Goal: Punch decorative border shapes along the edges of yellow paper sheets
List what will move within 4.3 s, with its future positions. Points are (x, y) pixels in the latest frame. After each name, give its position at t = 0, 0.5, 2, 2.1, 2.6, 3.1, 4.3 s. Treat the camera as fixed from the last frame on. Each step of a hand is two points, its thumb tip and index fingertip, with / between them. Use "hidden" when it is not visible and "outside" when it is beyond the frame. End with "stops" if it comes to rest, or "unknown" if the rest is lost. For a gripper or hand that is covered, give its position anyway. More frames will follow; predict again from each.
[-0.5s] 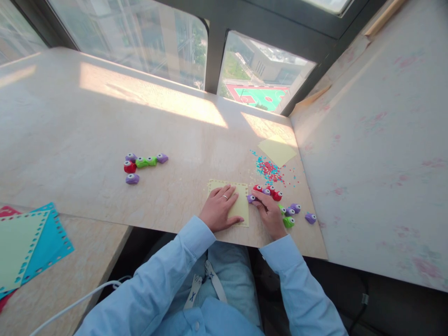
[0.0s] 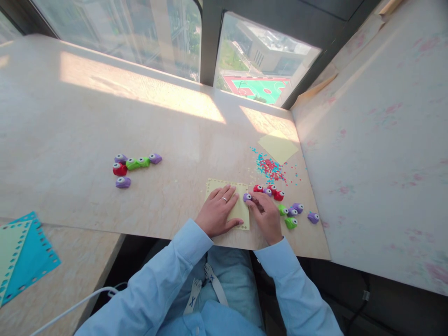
right hand: (250, 201)/(247, 194) (253, 205)/(250, 197) (251, 206)/(248, 198) (255, 203)/(252, 197) (248, 198)/(251, 199) (246, 198)/(250, 200) (244, 199)/(251, 203)

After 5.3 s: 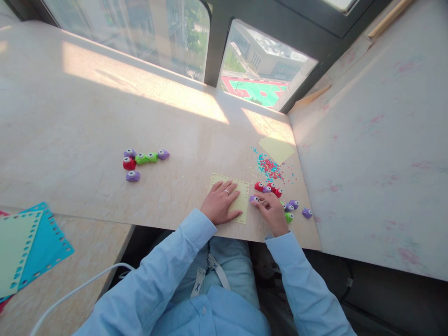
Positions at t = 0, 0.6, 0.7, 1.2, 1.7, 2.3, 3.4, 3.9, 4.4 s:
purple craft punch: (254, 199) (269, 201) stops
green craft punch: (141, 159) (141, 159) (141, 159) (141, 159) (141, 159) (141, 159) (158, 169) (204, 197) (207, 195)
left hand: (241, 212)/(240, 194) (242, 212)/(239, 194) (242, 210)/(238, 193) (203, 192)/(202, 184) (146, 185)/(134, 173) (140, 185)/(130, 172) (162, 173)/(161, 167) (205, 199)/(209, 193) (209, 200)/(212, 193)
right hand: (254, 200)/(253, 195) (270, 204)/(268, 195) (265, 206)/(260, 198) (256, 207)/(252, 201) (257, 210)/(255, 205) (256, 212)/(255, 205) (257, 211)/(254, 206) (257, 211)/(257, 202) (249, 215)/(249, 203)

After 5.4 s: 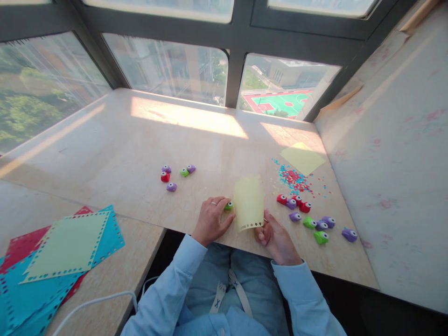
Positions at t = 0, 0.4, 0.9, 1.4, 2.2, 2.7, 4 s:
yellow paper sheet with punched border: (249, 202) (248, 202) (257, 204) (260, 213) (257, 214) (255, 213) (252, 213)
left hand: (231, 215)/(231, 202) (230, 214)/(231, 202) (229, 213)/(231, 202) (227, 205)/(233, 200) (223, 202)/(234, 198) (226, 201)/(234, 198) (234, 205)/(235, 198)
right hand: (264, 210)/(255, 213) (277, 203)/(265, 206) (279, 195)/(268, 198) (276, 213)/(273, 214) (275, 214)/(271, 214) (271, 212)/(267, 213) (257, 222)/(251, 215)

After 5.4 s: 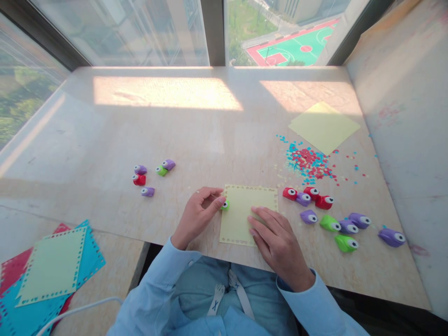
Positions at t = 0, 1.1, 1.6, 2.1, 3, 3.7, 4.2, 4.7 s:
left hand: (223, 198)/(223, 193) (227, 195)/(223, 190) (229, 198)/(225, 194) (229, 203)/(223, 193) (229, 202)/(224, 193) (229, 204)/(219, 203) (222, 203)/(222, 199) (229, 195)/(226, 190)
right hand: (255, 230)/(246, 220) (282, 224)/(275, 220) (283, 223)/(275, 219) (277, 223)/(270, 219) (285, 224)/(278, 220) stops

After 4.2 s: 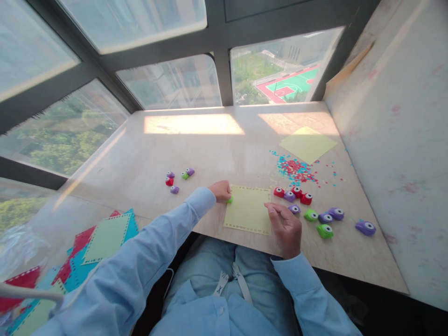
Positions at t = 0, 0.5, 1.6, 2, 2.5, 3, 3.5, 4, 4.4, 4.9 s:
green craft punch: (229, 200) (228, 199) (225, 198) (221, 194) (212, 190) (247, 217) (268, 220) (277, 214) (275, 211) (274, 208)
left hand: (226, 199)/(227, 195) (233, 195)/(231, 192) (225, 198)/(226, 194) (222, 202)/(225, 193) (216, 192)/(212, 190) (250, 220)/(246, 213) (263, 229)/(266, 220) (265, 224)/(261, 207) stops
right hand: (270, 209)/(266, 206) (270, 208)/(265, 206) (265, 209)/(261, 208) (266, 209)/(263, 207) (270, 212)/(266, 210) (251, 225)/(252, 216) (268, 222)/(273, 214) (282, 216)/(274, 208) (280, 212)/(271, 204) (281, 212)/(269, 203)

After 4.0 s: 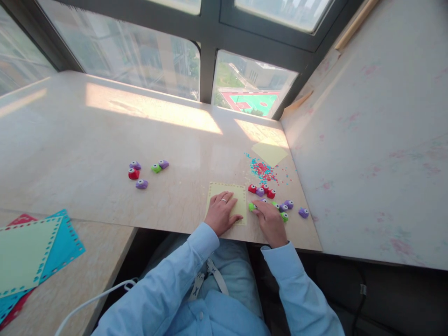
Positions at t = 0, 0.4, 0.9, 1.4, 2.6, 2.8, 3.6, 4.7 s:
green craft punch: (253, 207) (251, 205) (250, 203) (249, 202) (249, 203) (249, 203) (246, 201) (244, 203)
right hand: (256, 208)/(249, 202) (255, 206)/(247, 199) (255, 205)/(246, 198) (256, 205)/(247, 198) (255, 204)/(247, 198) (255, 204)/(247, 198) (247, 203)/(246, 195) (248, 205)/(245, 200)

